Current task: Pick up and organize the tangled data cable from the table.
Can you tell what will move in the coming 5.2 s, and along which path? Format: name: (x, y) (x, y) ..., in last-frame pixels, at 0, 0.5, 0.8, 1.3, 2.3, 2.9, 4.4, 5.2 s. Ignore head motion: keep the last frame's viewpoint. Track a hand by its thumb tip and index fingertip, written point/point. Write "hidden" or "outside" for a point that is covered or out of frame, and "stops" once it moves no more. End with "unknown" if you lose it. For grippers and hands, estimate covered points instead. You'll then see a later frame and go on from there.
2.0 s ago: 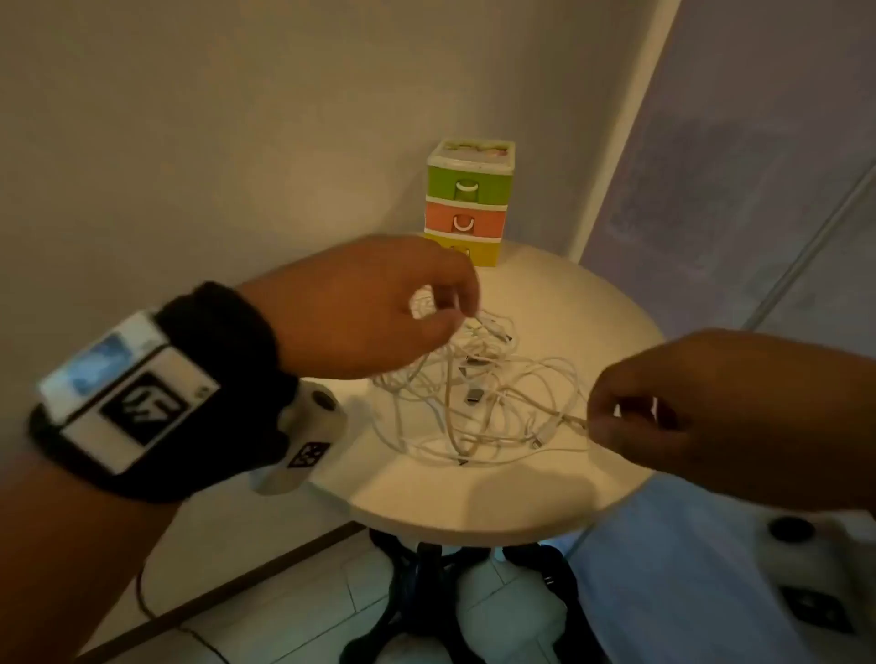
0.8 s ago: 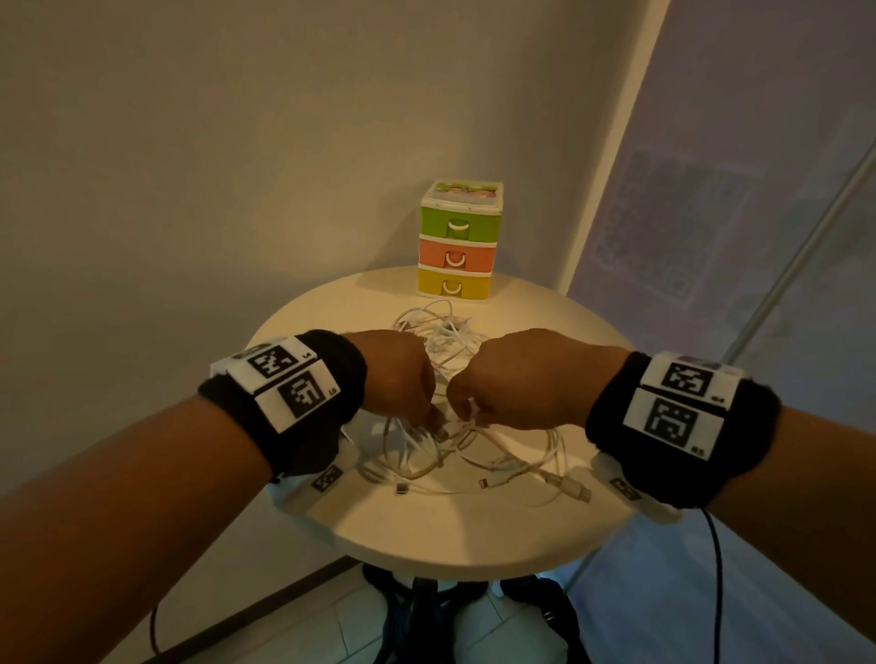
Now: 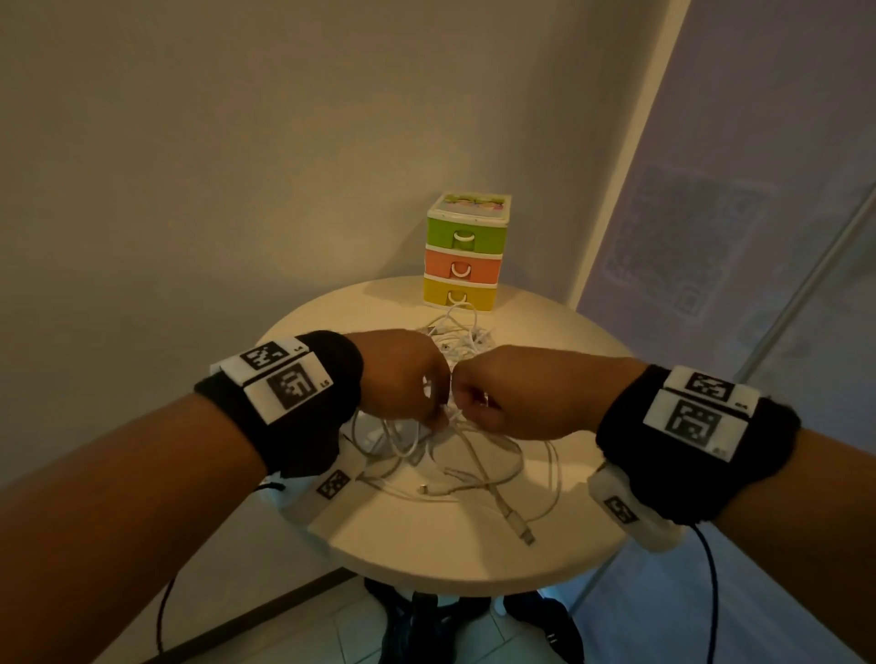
bunch of white data cables: (449, 427) (461, 400) (457, 388) (447, 383) (435, 380) (452, 418) (462, 386) (435, 370)
left hand: (453, 421)/(447, 414) (511, 332)/(523, 297) (484, 305)/(483, 336) (486, 300)/(489, 318) (461, 282)/(458, 304) (505, 342)/(490, 313) (529, 340)/(538, 289) (502, 256)/(505, 278)
right hand: (466, 405)/(471, 412) (498, 236)/(480, 249) (572, 191)/(554, 222) (595, 284)/(587, 294) (586, 221)/(607, 242) (558, 307)/(549, 317) (489, 215)/(461, 223) (508, 268)/(518, 265)

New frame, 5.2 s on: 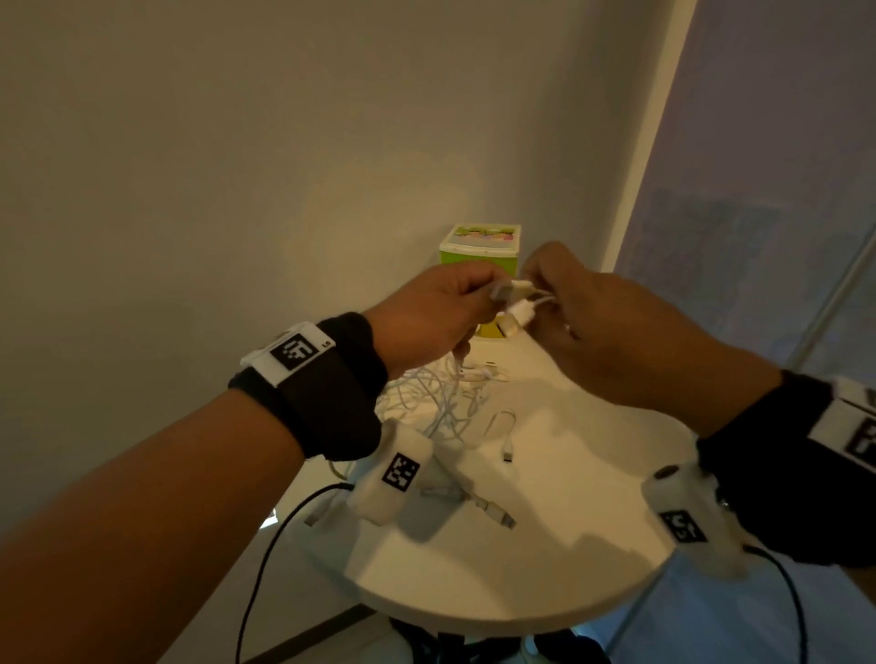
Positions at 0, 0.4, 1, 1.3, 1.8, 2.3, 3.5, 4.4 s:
bunch of white data cables: (449, 404) (446, 403) (455, 430) (463, 408) (438, 418) (426, 428) (436, 410) (465, 403)
left hand: (511, 291)/(514, 312) (488, 268)/(499, 299) (504, 356)/(497, 333) (438, 483)/(454, 477) (400, 390)/(424, 394) (478, 325)/(468, 354) (383, 384)/(403, 388) (486, 294)/(477, 315)
right hand: (516, 304)/(526, 301) (613, 274)/(605, 261) (568, 339)/(552, 325) (574, 361)/(564, 338) (521, 362)/(534, 355) (458, 354)/(456, 366) (549, 344)/(572, 341) (537, 281)/(548, 301)

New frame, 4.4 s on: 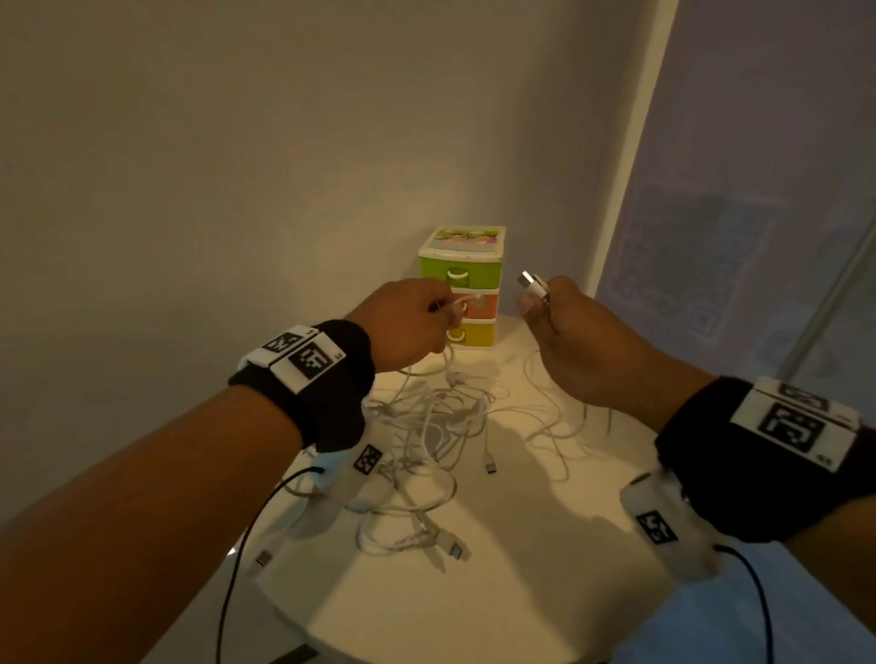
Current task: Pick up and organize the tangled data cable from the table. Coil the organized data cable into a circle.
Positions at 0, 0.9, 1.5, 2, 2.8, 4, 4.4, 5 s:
bunch of white data cables: (445, 424) (445, 423) (438, 429) (448, 418) (456, 412) (493, 442) (469, 434) (479, 438)
left hand: (466, 305)/(457, 327) (463, 317)/(458, 348) (461, 314)/(459, 332) (485, 287)/(492, 301) (480, 294)/(481, 323) (462, 371)/(463, 369) (503, 299)/(492, 291) (512, 362)/(511, 332)
right hand: (520, 291)/(532, 311) (548, 207)/(534, 250) (610, 268)/(625, 275) (492, 291)/(513, 286) (500, 292)/(510, 292) (633, 316)/(656, 329) (532, 279)/(547, 289) (518, 222)/(502, 242)

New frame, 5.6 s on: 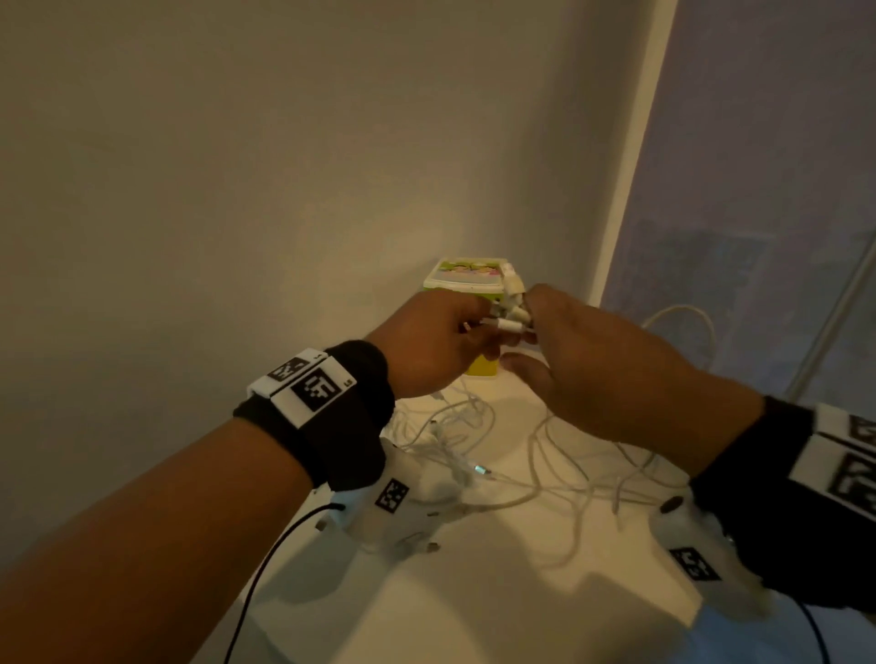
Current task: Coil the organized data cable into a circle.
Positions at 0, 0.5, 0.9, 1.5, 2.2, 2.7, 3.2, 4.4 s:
bunch of white data cables: (493, 445) (467, 436) (449, 438) (479, 425) (504, 451) (495, 439) (478, 444) (568, 443)
left hand: (508, 323)/(507, 352) (459, 304)/(463, 329) (457, 322)/(453, 344) (517, 351)/(514, 373) (453, 391)/(451, 395) (456, 314)/(457, 302) (477, 344)/(461, 318) (455, 324)/(454, 355)
right hand: (495, 349)/(518, 322) (569, 262)/(587, 260) (645, 277)/(652, 287) (500, 342)/(511, 332) (526, 352)/(549, 359) (502, 310)/(507, 328) (475, 307)/(472, 322) (628, 298)/(644, 292)

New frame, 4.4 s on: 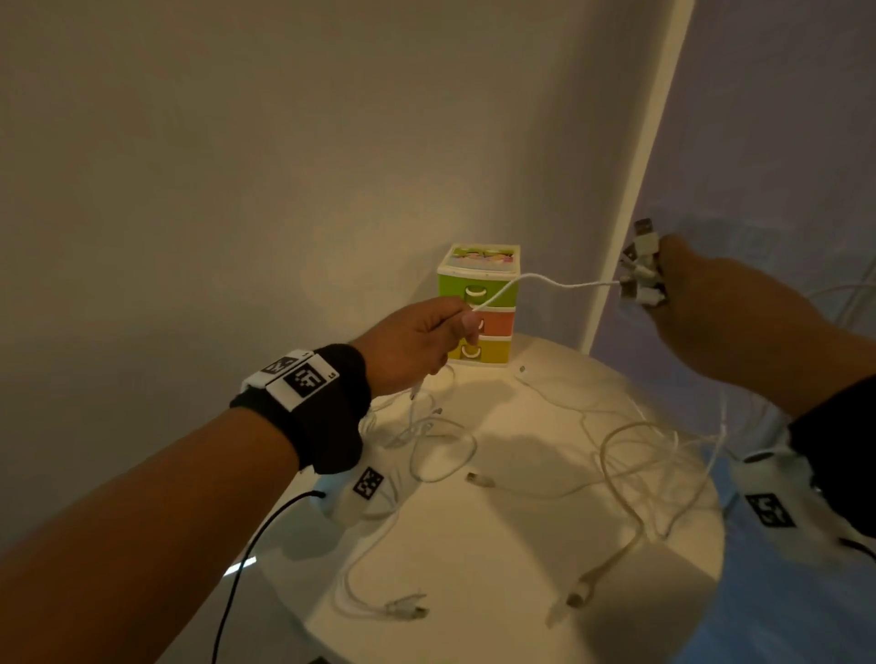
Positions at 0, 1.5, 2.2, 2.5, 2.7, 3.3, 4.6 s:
bunch of white data cables: (589, 431) (564, 455) (564, 464) (572, 464) (574, 464) (568, 448) (549, 431)
left hand: (475, 312)/(473, 343) (419, 362)/(423, 343) (393, 401)/(437, 406) (462, 429)/(432, 433) (482, 464)/(431, 443) (478, 374)/(454, 393) (560, 307)/(549, 303)
right hand: (652, 287)/(669, 282) (549, 384)/(571, 381) (519, 385)/(546, 392) (518, 392)/(546, 394) (519, 393)/(546, 391) (519, 356)/(543, 392) (503, 337)/(507, 335)

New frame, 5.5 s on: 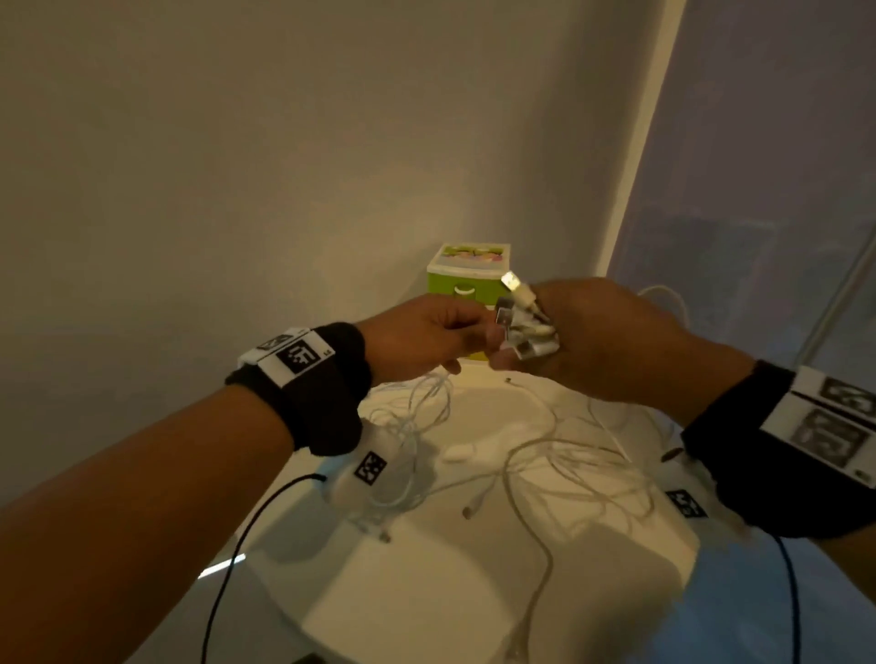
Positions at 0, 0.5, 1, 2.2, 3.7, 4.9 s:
bunch of white data cables: (534, 445) (571, 445) (511, 438) (533, 411) (521, 428) (523, 446)
left hand: (499, 334)/(494, 356) (461, 315)/(466, 335) (482, 317)/(483, 336) (432, 325)/(436, 344) (431, 337)/(436, 359) (386, 427)/(385, 422)
right hand: (502, 350)/(513, 326) (566, 331)/(606, 294) (523, 332)/(503, 318) (561, 280)/(552, 266) (534, 284)/(528, 276) (472, 362)/(483, 337)

